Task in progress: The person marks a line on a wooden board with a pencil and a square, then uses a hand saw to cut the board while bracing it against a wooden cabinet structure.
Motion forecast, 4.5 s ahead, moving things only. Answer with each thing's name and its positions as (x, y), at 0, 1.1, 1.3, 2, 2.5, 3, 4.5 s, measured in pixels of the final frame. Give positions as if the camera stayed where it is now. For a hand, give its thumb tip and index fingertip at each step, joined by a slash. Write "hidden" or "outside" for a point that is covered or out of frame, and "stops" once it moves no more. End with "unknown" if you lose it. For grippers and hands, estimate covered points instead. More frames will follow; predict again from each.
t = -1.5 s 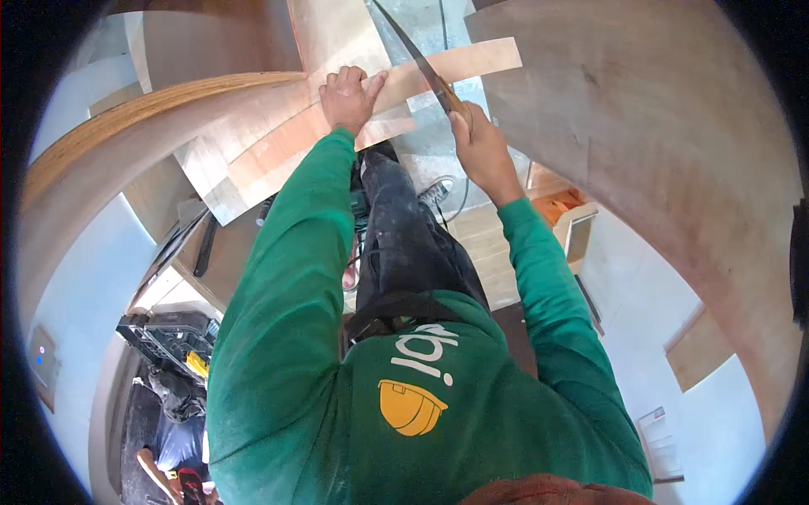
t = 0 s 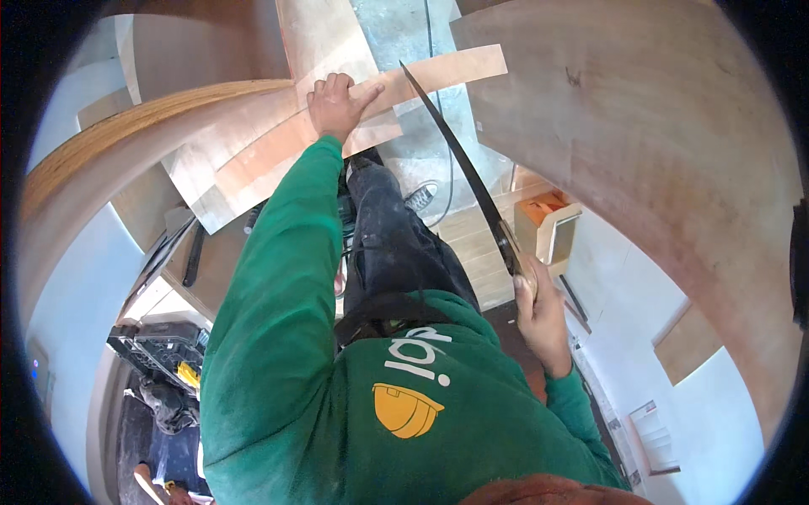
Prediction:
hand saw with wooden handle: (473, 177) (440, 122) (465, 170) (447, 134) (467, 176) (460, 157) (438, 107)
right hand: (515, 269)/(520, 245) (475, 190)/(479, 173) (507, 260)/(515, 233) (483, 209)/(485, 193) (509, 266)/(512, 241) (496, 230)/(500, 209) (463, 161)/(468, 147)

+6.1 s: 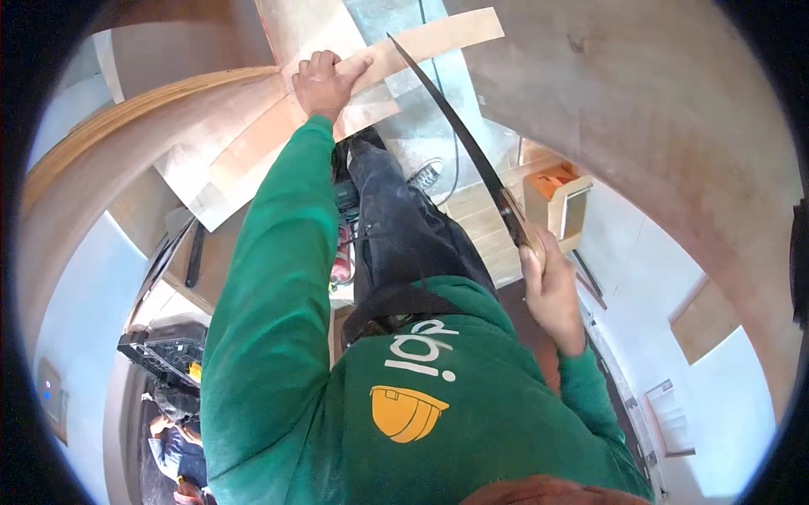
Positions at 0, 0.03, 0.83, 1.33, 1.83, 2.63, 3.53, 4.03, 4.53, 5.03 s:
hand saw with wooden handle: (470, 146) (469, 146) (420, 64) (462, 126) (467, 138) (428, 70) (446, 111) (417, 63) (409, 44) (433, 82)
right hand: (511, 226)/(517, 198) (516, 235)/(522, 206) (456, 122)/(461, 111) (503, 200)/(507, 177) (514, 227)/(519, 201) (464, 132)/(469, 117) (488, 193)/(494, 173) (454, 130)/(460, 117) (443, 107)/(451, 97) (468, 150)/(474, 134)

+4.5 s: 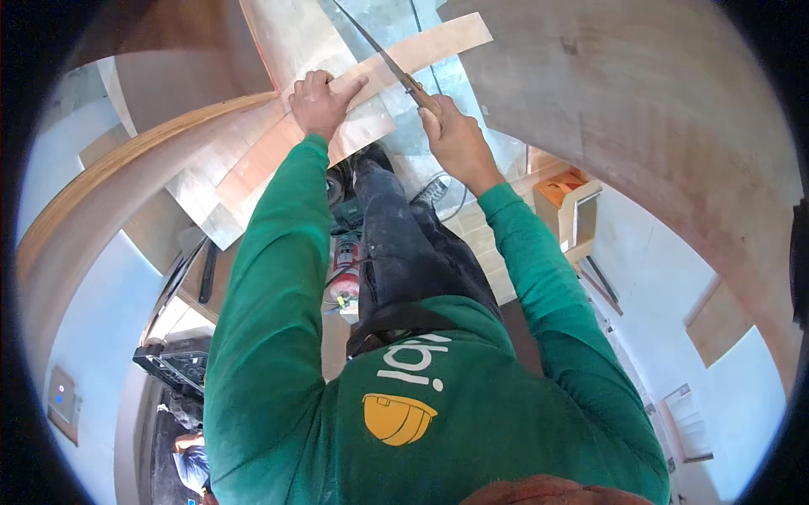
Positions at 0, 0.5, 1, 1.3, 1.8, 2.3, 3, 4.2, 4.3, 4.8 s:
hand saw with wooden handle: (389, 63) (418, 98) (449, 147) (397, 76) (388, 61) (412, 91) (382, 54) (388, 59) (397, 76) (401, 75)
right hand: (430, 122)/(438, 111) (459, 162)/(464, 145) (495, 227)/(501, 200) (443, 143)/(449, 129) (430, 123)/(437, 111) (453, 151)/(458, 135) (427, 114)/(433, 106) (431, 121)/(438, 111) (438, 136)/(445, 124) (426, 133)/(436, 122)

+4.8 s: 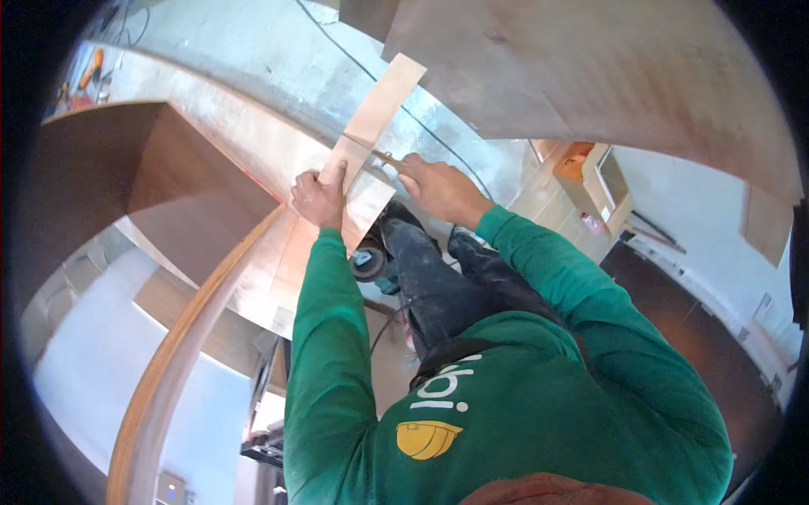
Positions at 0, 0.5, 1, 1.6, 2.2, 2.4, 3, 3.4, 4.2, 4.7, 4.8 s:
hand saw with wooden handle: (369, 149) (377, 156) (433, 194) (429, 189) (432, 194) (367, 147) (375, 152) (436, 195) (396, 166) (376, 155) (379, 154)
left hand: (345, 166)/(318, 176) (342, 166)/(315, 176) (341, 166)/(315, 178) (339, 167)/(314, 178) (341, 166)/(316, 178) (343, 165)/(317, 176) (343, 166)/(318, 176) (342, 167)/(317, 178) (341, 165)/(316, 176) (322, 156)/(306, 156) (316, 159)/(302, 157)
right hand: (414, 187)/(419, 172) (435, 208)/(441, 190) (500, 260)/(503, 227) (509, 260)/(510, 230) (516, 266)/(517, 240) (414, 190)/(421, 174) (433, 195)/(437, 180) (525, 273)/(527, 246) (455, 217)/(460, 197) (434, 201)/(440, 185) (433, 200)/(439, 185)

